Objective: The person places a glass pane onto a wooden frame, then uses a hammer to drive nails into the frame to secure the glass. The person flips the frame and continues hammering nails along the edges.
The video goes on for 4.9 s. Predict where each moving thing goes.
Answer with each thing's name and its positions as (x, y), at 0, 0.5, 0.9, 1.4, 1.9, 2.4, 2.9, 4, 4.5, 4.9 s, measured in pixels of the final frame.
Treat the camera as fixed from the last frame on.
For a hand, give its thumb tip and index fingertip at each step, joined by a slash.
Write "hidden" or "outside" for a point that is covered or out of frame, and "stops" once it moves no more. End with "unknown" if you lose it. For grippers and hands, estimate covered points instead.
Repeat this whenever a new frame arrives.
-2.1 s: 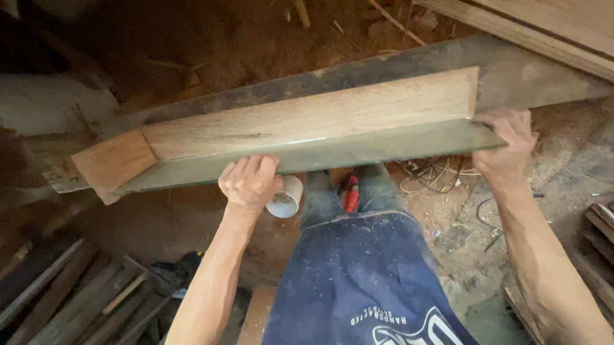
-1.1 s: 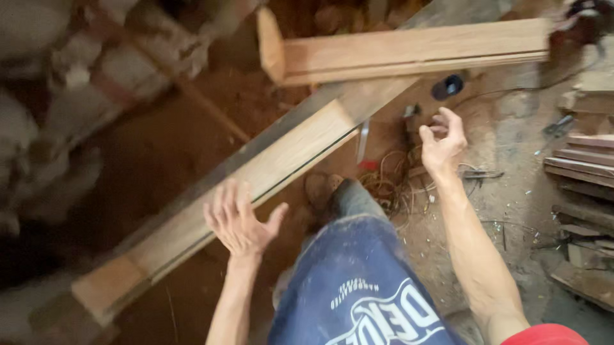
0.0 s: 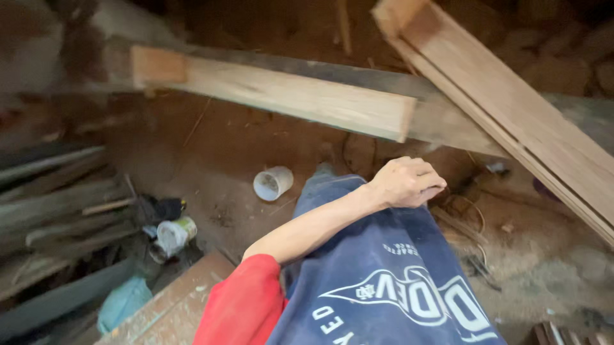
long glass pane: (278, 97) (270, 134) (324, 128) (325, 123) (319, 123) (301, 127) (290, 127) (263, 124) (265, 125) (225, 135)
claw hammer: outside (462, 204) (374, 155) (358, 141) (351, 145) (298, 137) (221, 127) (199, 114) (288, 121) (435, 178)
left hand: (439, 189)/(440, 187) (285, 150)/(282, 118) (308, 133)/(307, 130) (318, 129)/(321, 132) (312, 126)/(314, 131) (295, 125)/(300, 107) (247, 110)/(252, 111) (249, 108)/(253, 109) (246, 106)/(251, 108) (301, 156)/(296, 119)

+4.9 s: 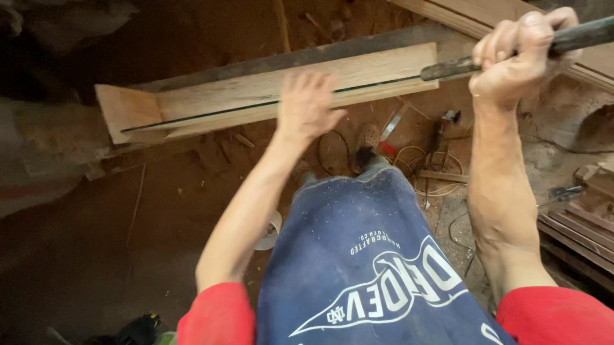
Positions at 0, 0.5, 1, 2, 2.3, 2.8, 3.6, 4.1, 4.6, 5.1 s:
long glass pane: (278, 103) (295, 97) (305, 86) (261, 33) (261, 33) (261, 33) hidden hidden hidden hidden
L-shaped grooved wooden frame half: (489, 17) (489, 17) (489, 17) (459, 49) (472, 38) (537, 57) outside (258, 9) (285, 19) (301, 24)
claw hammer: (547, 45) (543, 58) (590, 34) (486, 72) (499, 60) outside outside (472, 13) (471, 43) (471, 56)
left hand: (343, 113)/(330, 75) (344, 97)/(347, 90) (359, 93)/(350, 81) (385, 98)/(392, 91) (392, 120)/(398, 112) (491, 93)/(463, 77) (309, 71)/outside (244, 59)/outside (257, 59)/(271, 0) (269, 40)/(284, 3)
right hand: (534, 11)/(536, 30) (500, 39)/(503, 54) (554, 26)/(543, 56) (473, 78)/(487, 65) (491, 55)/(503, 49) (570, 48)/(588, 50) outside outside/(462, 6) (465, 21)/(463, 30) (474, 36)/(476, 30)

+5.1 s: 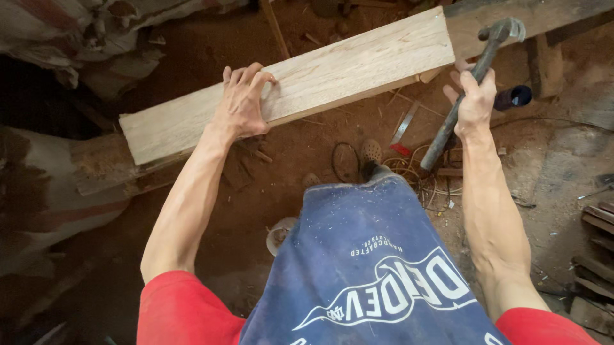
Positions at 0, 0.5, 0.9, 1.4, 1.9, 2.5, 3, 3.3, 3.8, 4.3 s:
L-shaped grooved wooden frame half: (293, 88) (294, 91) (294, 95) (294, 91) (286, 100) (283, 96) (285, 96) (285, 92) (258, 85) (264, 90)
claw hammer: (467, 91) (469, 81) (476, 96) (478, 107) (470, 123) (457, 118) (400, 120) (424, 173) (296, 129) (335, 119)
left hand: (264, 110)/(272, 79) (265, 116)/(275, 81) (268, 112)/(277, 83) (260, 120)/(278, 75) (307, 122)/(326, 80) (295, 118)/(323, 81) (310, 124)/(310, 79) (254, 105)/(221, 78) (151, 108)/(133, 111) (168, 117)/(116, 117)
right hand: (466, 72)/(470, 64) (466, 66)/(471, 58) (477, 77)/(483, 69) (478, 86)/(480, 80) (469, 106)/(483, 85) (453, 102)/(466, 85) (391, 108)/(400, 92) (387, 118)/(393, 105) (279, 119)/(274, 99) (323, 113)/(332, 86)

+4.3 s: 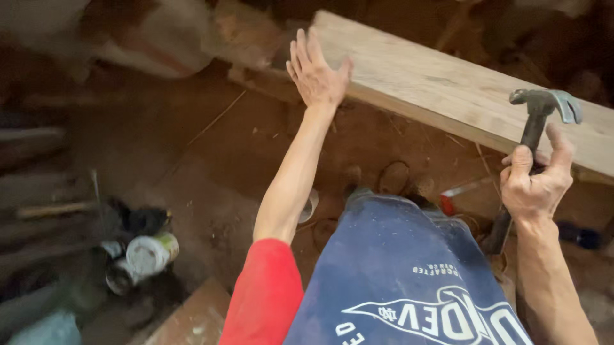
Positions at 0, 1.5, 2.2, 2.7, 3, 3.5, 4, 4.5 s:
L-shaped grooved wooden frame half: (460, 91) (442, 99) (439, 95) (467, 99) (452, 90) (445, 118) (454, 113) (449, 104)
claw hammer: (525, 158) (573, 223) outside (551, 179) (548, 174) (459, 145) (407, 119) (420, 114)
left hand: (349, 58)/(309, 28) (461, 136)/(519, 112) (459, 139)/(515, 106) (450, 111)/(504, 90) (460, 114)/(513, 87) (371, 83)/(327, 96) (374, 80)/(356, 88) (369, 80)/(357, 90)
right hand: (520, 146)/(547, 129) (591, 205)/(592, 195) outside (549, 169)/(560, 161) (546, 168)/(556, 156) (452, 128)/(462, 105) (402, 105)/(406, 93) (412, 109)/(419, 91)

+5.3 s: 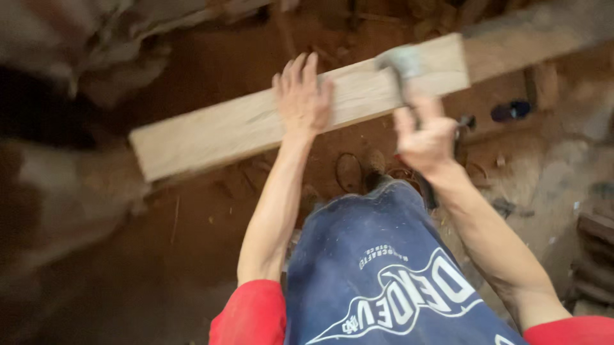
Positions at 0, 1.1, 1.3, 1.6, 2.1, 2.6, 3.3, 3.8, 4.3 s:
long glass pane: hidden hidden (345, 116) (325, 113) (324, 99) (318, 93) (323, 106) (336, 96) (328, 104)
L-shaped grooved wooden frame half: hidden (383, 119) (365, 129) (355, 128) (350, 116) (342, 112) (348, 122) (378, 100) (368, 108)
L-shaped grooved wooden frame half: (302, 107) (338, 94) (330, 84) (323, 70) (318, 62) (314, 59) (322, 78) (333, 69) (323, 76)
claw hammer: (414, 115) (482, 110) (468, 110) (462, 108) (461, 108) (465, 110) (473, 101) (504, 126) (475, 138)
left hand: (327, 79)/(309, 56) (343, 115)/(364, 83) (346, 117)/(350, 70) (342, 98)/(341, 54) (336, 82)/(335, 47) (335, 72)/(327, 51) (401, 128)/(404, 52) (393, 121)/(396, 72) (391, 128)/(389, 84)
right hand: (403, 107)/(408, 86) (460, 107)/(467, 91) (447, 106)/(461, 94) (442, 101)/(458, 91) (436, 104)/(453, 90) (435, 105)/(452, 100) (444, 96)/(460, 92) (503, 96)/(492, 92) (476, 107)/(464, 104)

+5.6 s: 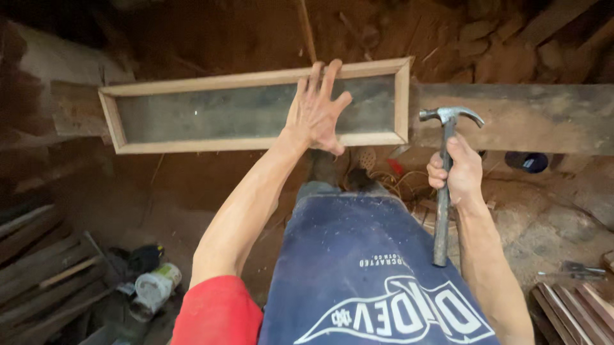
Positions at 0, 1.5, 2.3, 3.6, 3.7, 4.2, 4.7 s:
long glass pane: (254, 112) (252, 113) (260, 97) (295, 149) (288, 153) (280, 162) (270, 171)
L-shaped grooved wooden frame half: (257, 144) (253, 143) (262, 128) (306, 186) (299, 189) (290, 195) (283, 200)
L-shaped grooved wooden frame half: (257, 79) (253, 79) (262, 62) (293, 123) (284, 125) (279, 135) (274, 135)
claw hammer: (445, 177) (437, 175) (451, 141) (221, 62) (228, 96) (243, 98) (358, 92)
left hand: (334, 149)/(346, 99) (330, 146)/(338, 96) (341, 138)/(356, 73) (352, 151)/(337, 122) (343, 146)/(328, 117) (336, 153)/(321, 125) (317, 157)/(304, 132)
right hand: (451, 140)/(444, 139) (441, 141)/(434, 142) (442, 116)/(449, 110) (211, 82)/(211, 67) (214, 98)/(214, 87) (232, 109)/(232, 99) (347, 105)/(344, 87)

